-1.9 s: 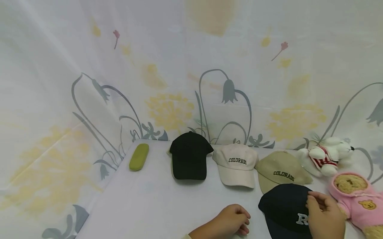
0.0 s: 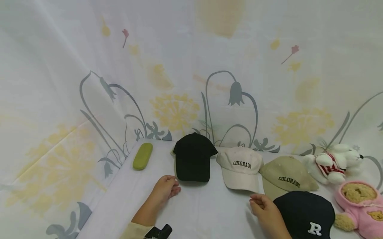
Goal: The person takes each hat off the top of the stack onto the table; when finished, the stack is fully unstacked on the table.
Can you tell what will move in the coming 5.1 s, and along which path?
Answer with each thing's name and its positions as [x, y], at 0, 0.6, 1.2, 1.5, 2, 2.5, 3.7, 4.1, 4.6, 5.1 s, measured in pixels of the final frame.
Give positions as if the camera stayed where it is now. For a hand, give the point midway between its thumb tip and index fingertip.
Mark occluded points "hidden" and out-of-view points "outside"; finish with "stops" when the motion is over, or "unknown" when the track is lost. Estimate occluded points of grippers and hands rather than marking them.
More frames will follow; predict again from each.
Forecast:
plain black baseball cap: [194, 157] [194, 157] [194, 157] [194, 157] [194, 157] [194, 158] [194, 161] [194, 162] [197, 167] [205, 172]
left hand: [177, 178] [179, 177] [179, 177] [180, 177] [180, 177] [180, 176] [180, 177] [181, 179] [182, 185] [188, 191]
right hand: [251, 197] [229, 183] [218, 167] [218, 160] [216, 157] [218, 153] [216, 155] [217, 157] [222, 160] [231, 166]

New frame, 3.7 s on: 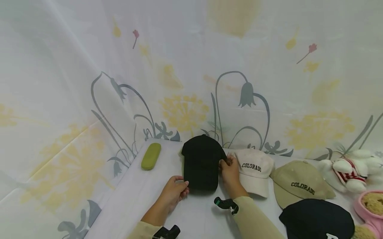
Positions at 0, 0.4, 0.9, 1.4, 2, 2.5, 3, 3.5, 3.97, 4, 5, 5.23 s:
plain black baseball cap: [202, 163] [203, 164] [206, 169] [214, 175] [231, 185] [247, 199] [254, 206] [254, 211] stops
left hand: [188, 179] [188, 181] [190, 187] [196, 194] [210, 203] [223, 214] [230, 224] [233, 230] [233, 235] stops
right hand: [225, 157] [226, 159] [231, 163] [240, 169] [259, 179] [276, 192] [283, 199] [281, 203] [280, 205] stops

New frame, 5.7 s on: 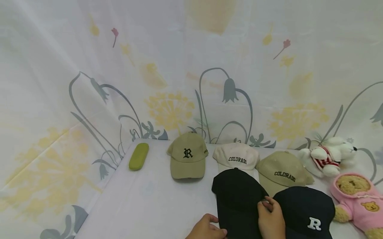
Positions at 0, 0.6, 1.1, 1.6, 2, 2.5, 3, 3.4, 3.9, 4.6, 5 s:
left hand: [224, 225] [205, 209] [178, 186] [172, 177] stops
right hand: [264, 197] [259, 186] [230, 173] [205, 163] [201, 162] [206, 154] [211, 154] [211, 154] [212, 153] [209, 154] [209, 154]

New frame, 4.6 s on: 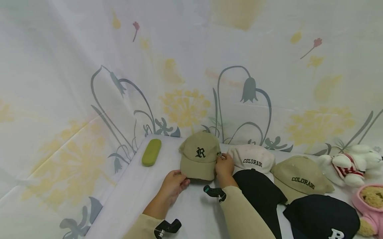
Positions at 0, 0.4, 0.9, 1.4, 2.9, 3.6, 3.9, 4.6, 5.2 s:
khaki cap with black gothic R: [200, 156] [200, 157] [197, 160] [196, 164] [189, 188] [188, 202] [188, 203] [193, 202] [193, 203]
left hand: [187, 172] [186, 174] [185, 179] [183, 183] [171, 210] [168, 228] [169, 230] [174, 225] [175, 225]
right hand: [222, 154] [222, 154] [221, 156] [220, 156] [217, 175] [217, 187] [217, 190] [220, 191] [222, 193]

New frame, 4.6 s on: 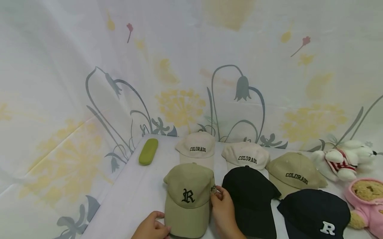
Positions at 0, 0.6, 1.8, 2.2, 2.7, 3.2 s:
left hand: [170, 222] [171, 222] [160, 192] [167, 171] [178, 162] [184, 159]
right hand: [215, 188] [217, 190] [217, 174] [215, 158] [209, 155] [212, 162]

